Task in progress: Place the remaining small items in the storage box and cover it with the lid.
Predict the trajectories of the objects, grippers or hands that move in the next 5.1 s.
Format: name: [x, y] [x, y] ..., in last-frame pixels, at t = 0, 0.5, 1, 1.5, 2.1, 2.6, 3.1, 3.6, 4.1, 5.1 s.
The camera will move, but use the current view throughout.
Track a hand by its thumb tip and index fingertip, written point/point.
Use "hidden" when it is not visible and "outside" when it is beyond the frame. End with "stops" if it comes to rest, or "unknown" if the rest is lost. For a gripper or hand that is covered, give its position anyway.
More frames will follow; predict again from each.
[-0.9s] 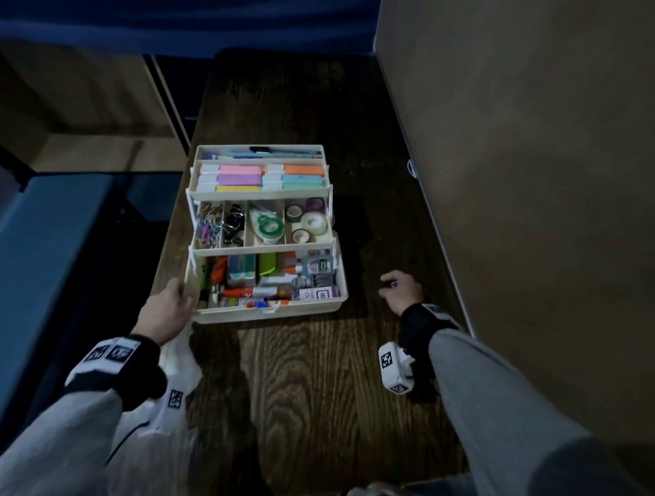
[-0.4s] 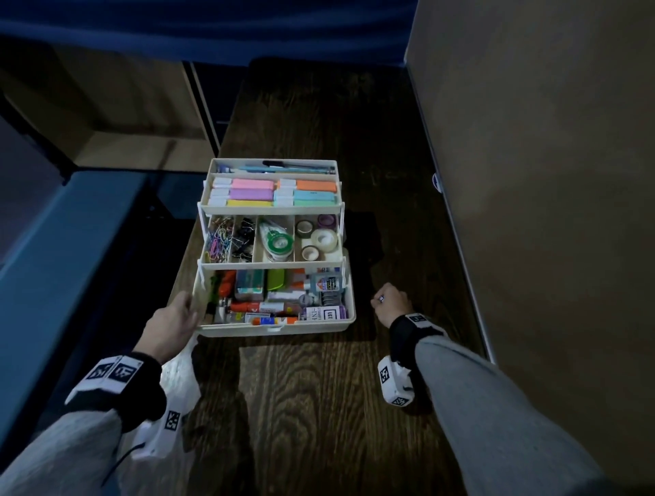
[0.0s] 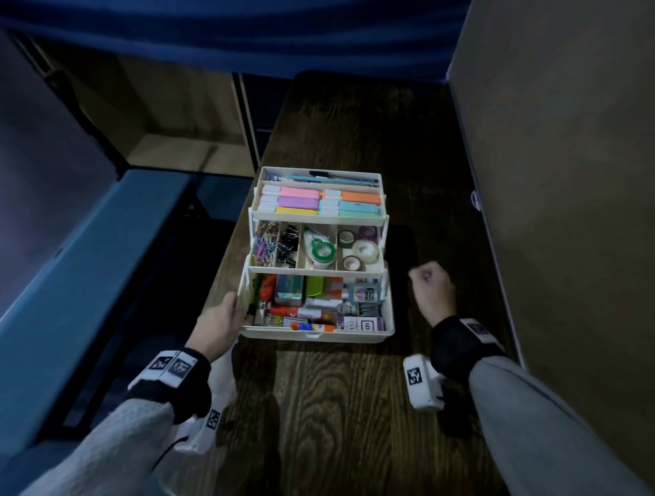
small blue and white box: hidden hidden [462, 286] [492, 308] [432, 281] [462, 281] [408, 189] [376, 191] [354, 197] [315, 209]
small yellow item: hidden hidden hidden hidden hidden hidden [298, 203] [307, 198] [313, 204] [302, 220]
left hand: [243, 304]/[234, 312] [270, 322]/[263, 323] [213, 301]/[215, 314] [230, 282]/[231, 290] [274, 279]/[270, 274] [263, 289]/[259, 291] [295, 196]/[305, 190] [300, 190]/[311, 188] [303, 196]/[306, 190] [289, 214]/[293, 208]
right hand: [416, 272]/[415, 276] [286, 258]/[300, 263] [442, 282]/[436, 286] [476, 316]/[461, 309] [420, 282]/[409, 275] [446, 282]/[438, 285] [403, 180]/[394, 165] [372, 182]/[362, 170] [309, 187]/[308, 197] [303, 208]/[300, 208]

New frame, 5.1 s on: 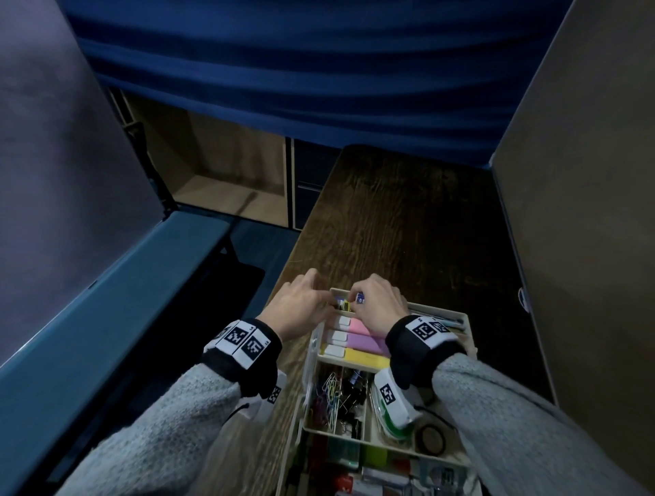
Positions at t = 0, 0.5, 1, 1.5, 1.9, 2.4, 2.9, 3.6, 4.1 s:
tiered plastic storage box with clear hinged lid: [385, 401] [385, 401] [385, 401] [392, 415] [395, 408] [396, 466] [383, 483] [388, 464] [388, 464]
small blue and white box: [359, 299] [341, 299] [342, 301] [342, 301] [342, 301] [342, 301] [342, 301] hidden hidden
left hand: [336, 306]/[339, 297] [318, 295]/[320, 291] [302, 309]/[303, 304] [323, 309]/[338, 336] [323, 293]/[344, 323] [294, 328]/[314, 357] [298, 415]/[297, 404] [380, 491]/[363, 392] [377, 489]/[362, 389]
right hand: [350, 299]/[345, 299] [353, 295]/[337, 289] [355, 286]/[344, 286] [488, 375]/[473, 389] [501, 339]/[477, 349] [552, 393]/[512, 400] outside/[479, 479] outside outside

